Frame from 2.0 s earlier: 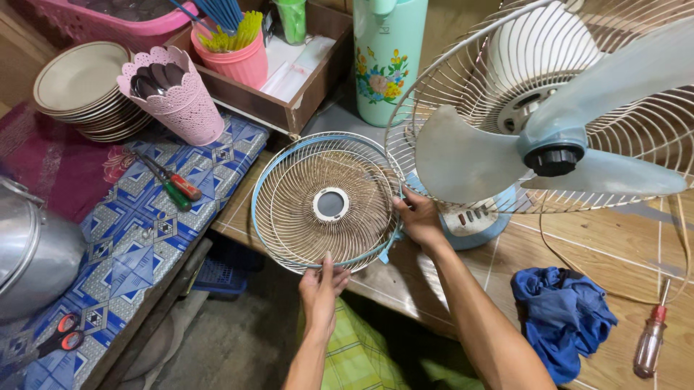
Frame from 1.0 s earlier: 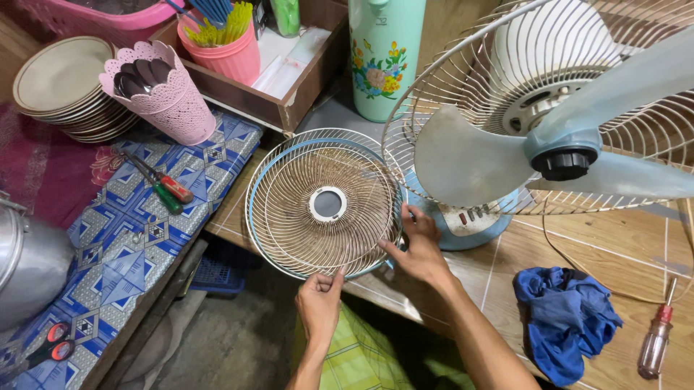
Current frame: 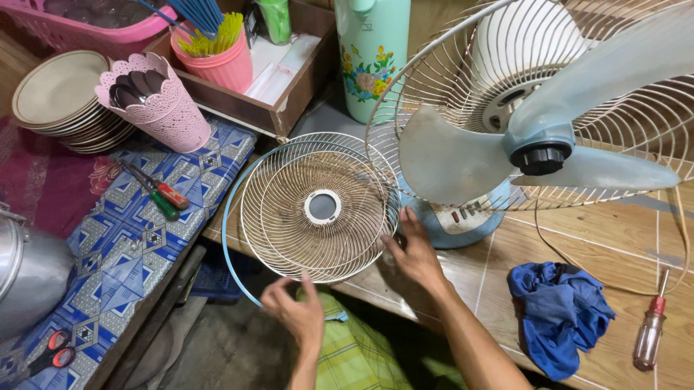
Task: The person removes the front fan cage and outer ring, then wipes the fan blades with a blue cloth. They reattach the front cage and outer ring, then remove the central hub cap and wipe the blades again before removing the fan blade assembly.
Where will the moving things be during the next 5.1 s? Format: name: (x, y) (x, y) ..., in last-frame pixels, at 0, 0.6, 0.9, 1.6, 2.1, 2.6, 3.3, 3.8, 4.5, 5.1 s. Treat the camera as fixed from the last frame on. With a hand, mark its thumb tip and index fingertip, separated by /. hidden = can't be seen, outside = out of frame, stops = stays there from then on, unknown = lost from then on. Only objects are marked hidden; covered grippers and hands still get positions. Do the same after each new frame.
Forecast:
round white wire front fan cage: (321, 207) (322, 208) (322, 208) (322, 209) (321, 209) (322, 209) (317, 211) (332, 217) stops
thin light blue outer ring: (224, 225) (229, 232) (237, 221) (238, 205) (234, 213) (227, 225) (231, 221) (245, 207) stops
black hub cap: (540, 158) (540, 158) (540, 158) (540, 158) (540, 158) (540, 158) (540, 158) (540, 158) (549, 167) (559, 166)
pale blue three-blade fan propeller: (539, 138) (539, 138) (539, 138) (539, 138) (539, 138) (539, 138) (539, 138) (539, 138) (551, 145) (553, 143)
left hand: (306, 278)/(290, 285) (275, 311)/(280, 304) (281, 286)/(288, 279) (296, 254)/(289, 245) (297, 264)/(270, 255) (286, 272)/(265, 285) (286, 274)/(256, 286) (430, 247)/(407, 212) (548, 138)/(548, 126) (551, 137)/(541, 134)
right hand: (385, 239)/(404, 210) (416, 225)/(421, 209) (420, 218)/(425, 201) (401, 210)/(408, 197) (396, 222)/(407, 209) (387, 227)/(398, 211) (391, 230)/(404, 215) (512, 245)/(523, 241) (532, 168)/(553, 198) (541, 165)/(570, 188)

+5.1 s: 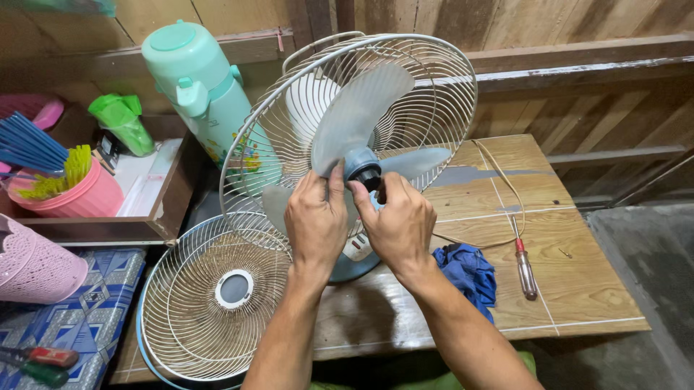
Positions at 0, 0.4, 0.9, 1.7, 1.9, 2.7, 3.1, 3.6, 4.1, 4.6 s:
right hand: (352, 184)/(380, 191) (350, 192)/(382, 191) (349, 190)/(382, 192) (355, 185)/(387, 187) (352, 196)/(387, 176) (356, 186)/(387, 194) (364, 190)/(389, 197) (354, 201)/(386, 174) (352, 192)/(386, 191) (351, 204)/(384, 175)

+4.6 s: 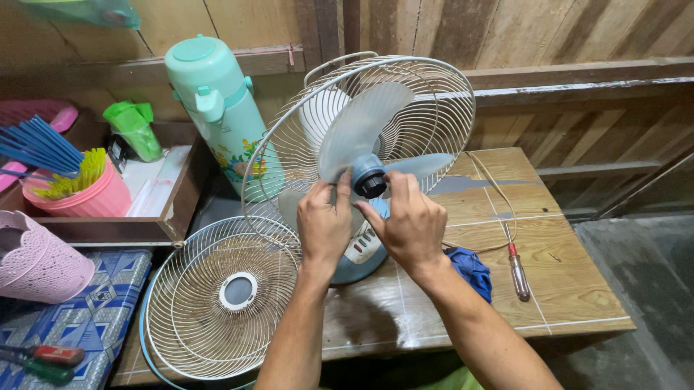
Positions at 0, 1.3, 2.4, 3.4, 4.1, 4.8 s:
left hand: (347, 174)/(347, 170) (344, 181)/(345, 173) (342, 187)/(345, 179) (338, 198)/(341, 183) (361, 226)/(366, 232) (351, 163)/(345, 170)
right hand: (359, 204)/(389, 178) (359, 205)/(390, 182) (358, 194)/(391, 196) (364, 193)/(391, 197) (358, 198)/(394, 180) (363, 199)/(393, 201)

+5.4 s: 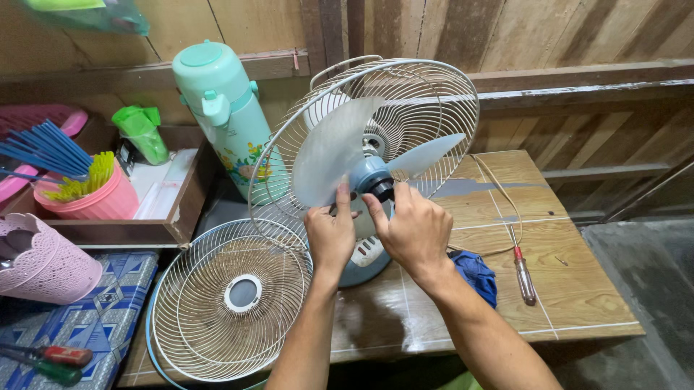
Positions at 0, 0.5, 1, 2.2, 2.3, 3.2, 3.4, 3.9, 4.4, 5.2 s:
black hub cap: (380, 188) (393, 213) (377, 286) (261, 318) stops
blue cloth: (475, 276) (475, 276) (475, 276) (475, 276) (475, 276) (475, 276) (475, 276) (453, 274) (461, 211) (321, 143)
left hand: (344, 184)/(350, 184) (339, 195)/(346, 182) (349, 241)/(356, 240) (255, 312)/(244, 312) (255, 310)/(241, 307) (382, 186)/(348, 154) (367, 179)/(352, 161) (360, 184)/(350, 186) (304, 184)/(291, 161) (312, 214)/(292, 187)
right hand: (365, 197)/(396, 203) (378, 224)/(405, 216) (377, 299)/(385, 277) (270, 324)/(267, 310) (270, 318)/(268, 292) (397, 207)/(411, 174) (394, 204)/(404, 170) (442, 297)/(463, 264) (438, 215)/(474, 181) (306, 182)/(324, 138)

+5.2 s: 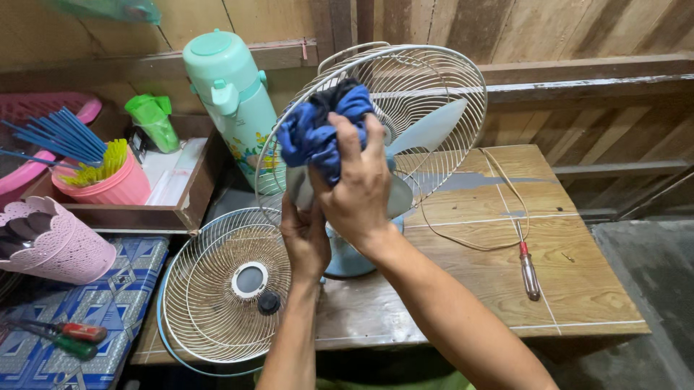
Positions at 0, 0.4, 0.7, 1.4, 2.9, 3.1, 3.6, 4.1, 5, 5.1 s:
pale blue three-blade fan propeller: (382, 163) (381, 161) (377, 168) (374, 165) (372, 172) (381, 165) (371, 166) (374, 174) (373, 170) (373, 168)
blue cloth: (323, 132) (317, 143) (324, 179) (384, 223) (312, 209) (319, 172) (368, 236) (418, 165) (356, 147) (353, 140)
left hand: (320, 203)/(300, 177) (323, 214)/(300, 190) (318, 224)/(300, 209) (318, 246)/(317, 239) (256, 219)/(291, 190) (262, 215)/(296, 193) (292, 245)/(320, 232) (364, 163)/(330, 124) (325, 194)/(309, 175) (326, 196)/(310, 179)
right hand: (314, 172)/(333, 127) (315, 183)/(327, 140) (322, 209)/(330, 170) (380, 239)/(393, 209) (317, 231)/(319, 196) (325, 206)/(331, 170) (366, 255)/(382, 227) (405, 176)/(434, 156) (352, 168)/(368, 131) (352, 164)/(368, 128)

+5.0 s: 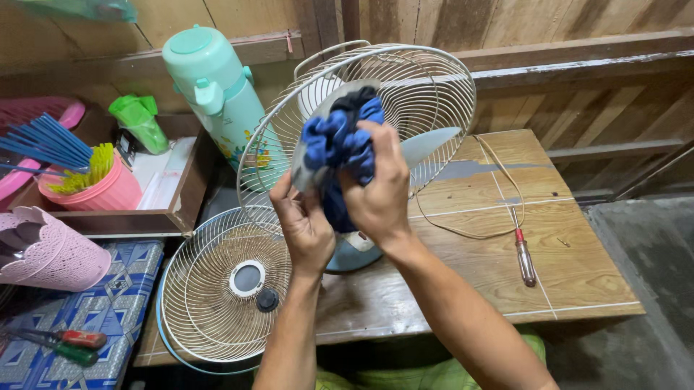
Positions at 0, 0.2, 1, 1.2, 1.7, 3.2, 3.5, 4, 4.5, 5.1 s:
pale blue three-blade fan propeller: (363, 163) (363, 160) (375, 151) (367, 162) (367, 164) (365, 154) (364, 156) (356, 159) (372, 161) (366, 157)
blue cloth: (342, 141) (339, 134) (303, 154) (299, 218) (424, 198) (335, 120) (334, 131) (349, 205) (429, 162) (386, 113)
left hand: (314, 189)/(298, 171) (316, 192)/(299, 175) (320, 211)/(296, 202) (328, 228)/(313, 214) (342, 203)/(309, 177) (322, 193)/(316, 169) (320, 196)/(314, 175) (311, 212)/(313, 204) (364, 178)/(356, 165) (344, 144)/(348, 117)
right hand: (339, 163)/(353, 125) (340, 158)/(353, 121) (312, 186)/(318, 142) (317, 245)/(305, 208) (412, 197)/(444, 185) (335, 146)/(350, 110) (333, 155)/(350, 120) (348, 216)/(358, 186) (423, 162)/(452, 146) (380, 139)/(407, 103)

